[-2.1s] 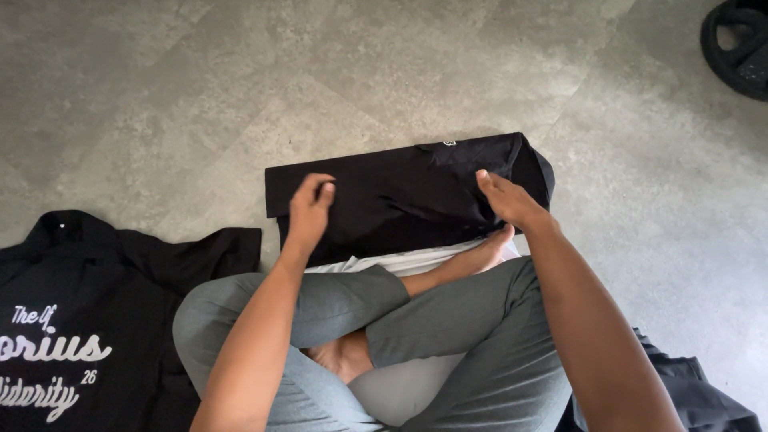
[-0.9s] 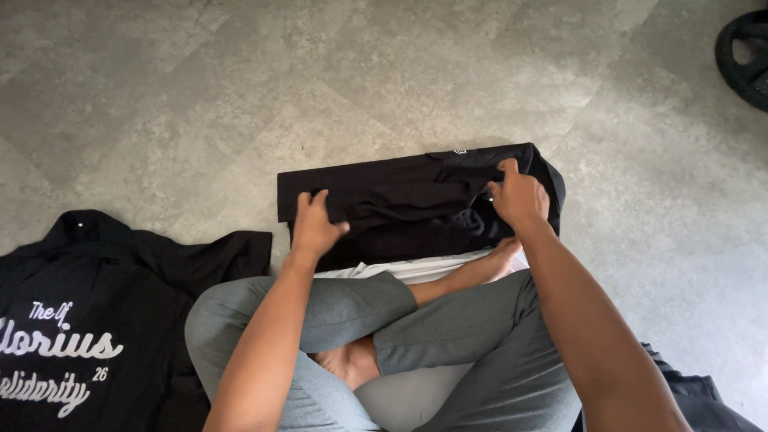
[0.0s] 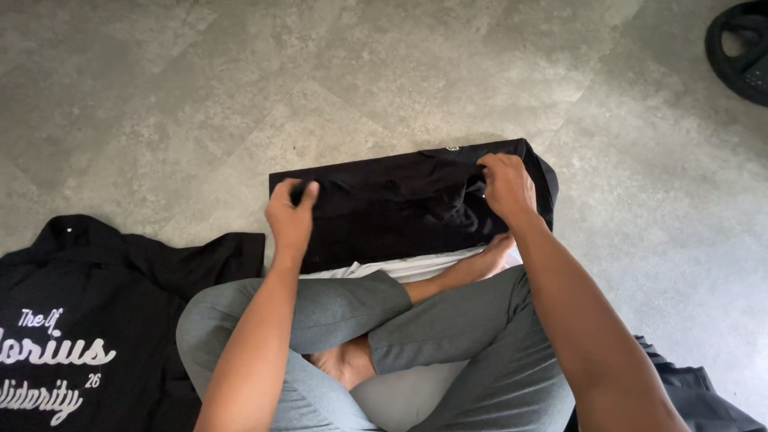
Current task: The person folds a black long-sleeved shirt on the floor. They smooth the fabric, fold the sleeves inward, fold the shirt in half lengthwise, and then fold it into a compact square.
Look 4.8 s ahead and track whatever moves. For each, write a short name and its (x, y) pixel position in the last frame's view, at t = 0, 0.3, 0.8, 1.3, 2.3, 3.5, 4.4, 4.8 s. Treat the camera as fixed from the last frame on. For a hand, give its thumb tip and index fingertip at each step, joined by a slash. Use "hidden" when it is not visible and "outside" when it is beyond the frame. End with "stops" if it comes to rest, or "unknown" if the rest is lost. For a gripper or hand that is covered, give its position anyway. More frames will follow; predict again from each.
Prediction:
black button-up shirt with small white logo: (410, 204) (409, 204) (411, 205) (410, 203) (409, 202) (443, 193) stops
left hand: (312, 183)/(302, 184) (296, 188)/(286, 189) (293, 189)/(289, 186) (283, 187)/(278, 185) (283, 199)/(271, 198) (328, 207)/(308, 213) (338, 210)/(316, 192) (334, 218)/(314, 208)
right hand: (486, 173)/(480, 167) (489, 170)/(494, 158) (473, 186)/(475, 165) (479, 184)/(488, 166) (493, 184)/(496, 169) (446, 204)/(449, 168) (377, 239)/(381, 201) (376, 240)/(380, 200)

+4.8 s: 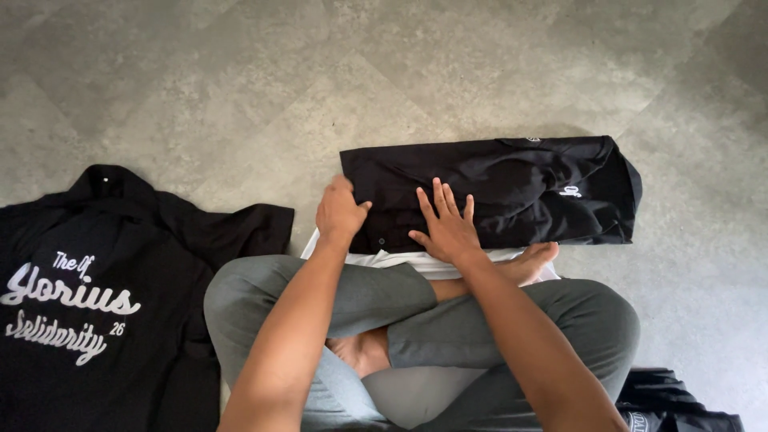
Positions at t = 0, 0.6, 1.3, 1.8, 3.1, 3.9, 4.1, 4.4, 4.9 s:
left hand: (369, 203)/(349, 190) (368, 217)/(354, 211) (363, 205)/(359, 202) (360, 203)/(342, 197) (360, 186)/(333, 181) (371, 188)/(355, 181) (378, 191)/(364, 177) (376, 187)/(359, 169) (372, 192)/(361, 177)
right hand: (409, 232)/(419, 190) (407, 235)/(419, 188) (409, 229)/(416, 188) (408, 235)/(402, 196) (407, 226)/(408, 188) stops

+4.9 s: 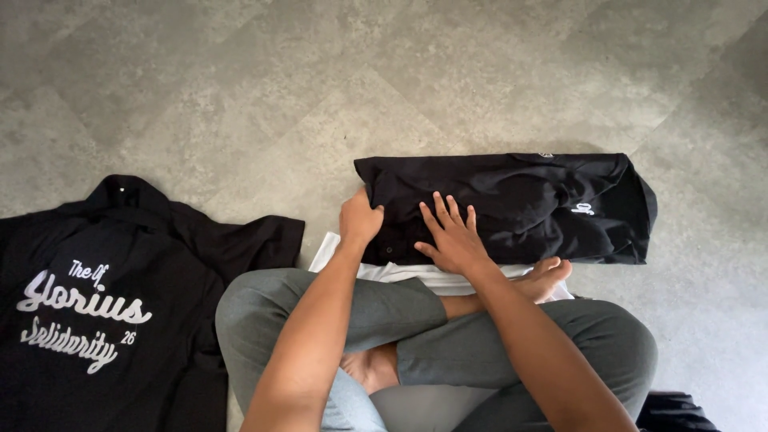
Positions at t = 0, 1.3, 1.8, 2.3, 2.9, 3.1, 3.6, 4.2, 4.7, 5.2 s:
left hand: (382, 206)/(371, 190) (406, 194)/(391, 178) (438, 207)/(421, 181) (406, 202)/(411, 173) (421, 209)/(420, 190) (422, 210)/(421, 200) (422, 204)/(415, 201) (428, 201)/(409, 171) (431, 192)/(414, 165) (396, 202)/(378, 194)
right hand: (414, 244)/(421, 205) (404, 215)/(407, 197) (427, 200)/(431, 193) (432, 200)/(447, 193) (440, 201)/(443, 188) (446, 196)/(447, 194) (438, 205)/(442, 196) (413, 222)/(437, 189) (408, 225)/(437, 191) (459, 202)/(459, 189)

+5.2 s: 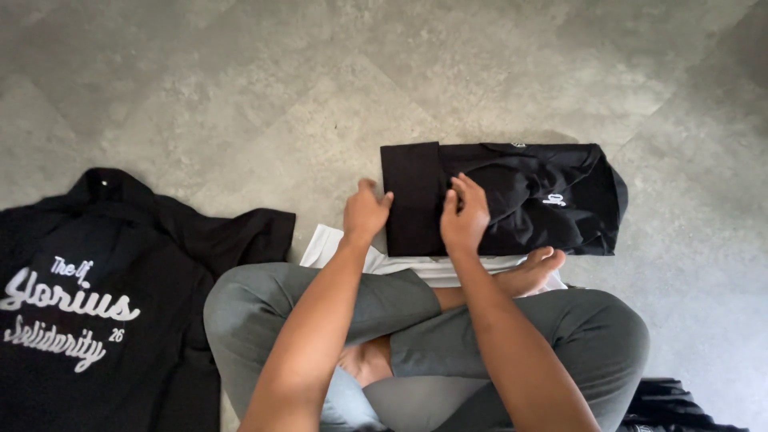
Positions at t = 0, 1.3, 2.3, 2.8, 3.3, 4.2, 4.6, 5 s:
black button-up shirt with small white logo: (500, 199) (500, 199) (478, 201) (497, 201) (496, 202) (456, 208) (440, 196) (432, 198)
left hand: (389, 193)/(371, 185) (399, 193)/(384, 188) (387, 184)/(377, 179) (409, 177)/(419, 180) (400, 178)/(405, 186) (431, 192)/(398, 181) (416, 180)/(384, 176) (403, 179)/(380, 172)
right hand: (452, 192)/(453, 179) (446, 199)/(448, 194) (411, 206)/(407, 195) (446, 194)/(449, 190) (463, 201)/(459, 193) (437, 203)/(425, 204) (452, 177)/(450, 180) (457, 187)/(464, 192)

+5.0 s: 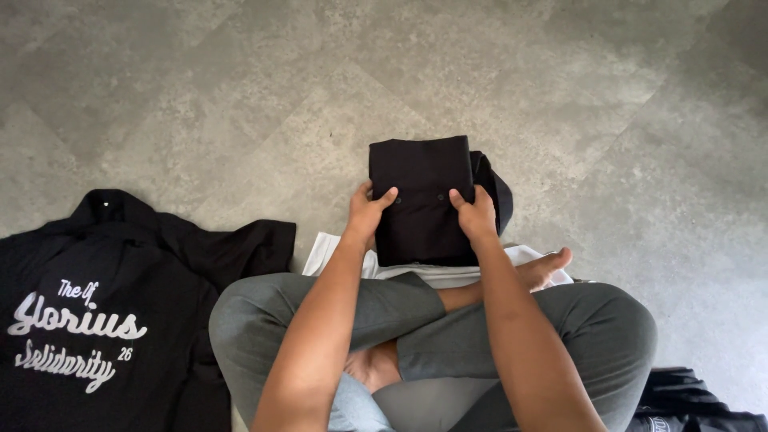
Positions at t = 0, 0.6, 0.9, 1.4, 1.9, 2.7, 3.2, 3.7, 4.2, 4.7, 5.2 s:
left hand: (399, 184)/(376, 178) (359, 167)/(365, 182) (383, 164)/(384, 184) (378, 165)/(394, 177) (402, 171)/(391, 184) (397, 177)/(384, 183) (394, 187)/(377, 187) (394, 185)/(374, 184) (391, 182)/(359, 178) (418, 175)/(402, 146) (424, 176)/(398, 146)
right hand: (454, 188)/(461, 192) (447, 194)/(459, 194) (448, 196)/(459, 195) (451, 193)/(458, 195) (452, 194)/(460, 196) (458, 195)/(476, 194) (465, 194)/(480, 185) (426, 209)/(442, 175) (391, 229)/(402, 189) stops

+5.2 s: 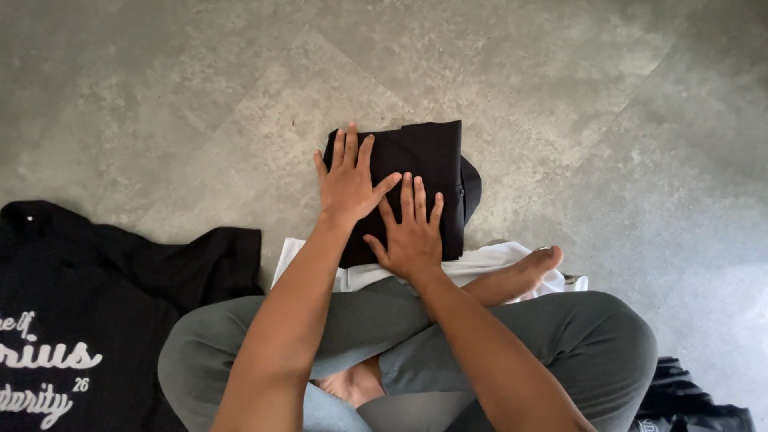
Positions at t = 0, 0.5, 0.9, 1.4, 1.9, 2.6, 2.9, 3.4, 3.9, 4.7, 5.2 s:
left hand: (402, 174)/(371, 137) (456, 203)/(456, 163) (461, 228)/(454, 155) (463, 254)/(455, 161) (487, 200)/(455, 147) (434, 208)/(418, 170) (375, 281)/(376, 225) (377, 280)/(379, 228) (370, 282)/(378, 222) (381, 266)/(375, 214) (384, 256)/(376, 214)
right hand: (363, 234)/(379, 192) (370, 237)/(386, 194) (369, 238)/(382, 192) (362, 246)/(375, 190) (379, 260)/(393, 214) (389, 238)/(392, 194) (467, 202)/(471, 188) (456, 226)/(463, 225) (453, 228)/(465, 219) (441, 232)/(462, 220) (429, 243)/(458, 219)

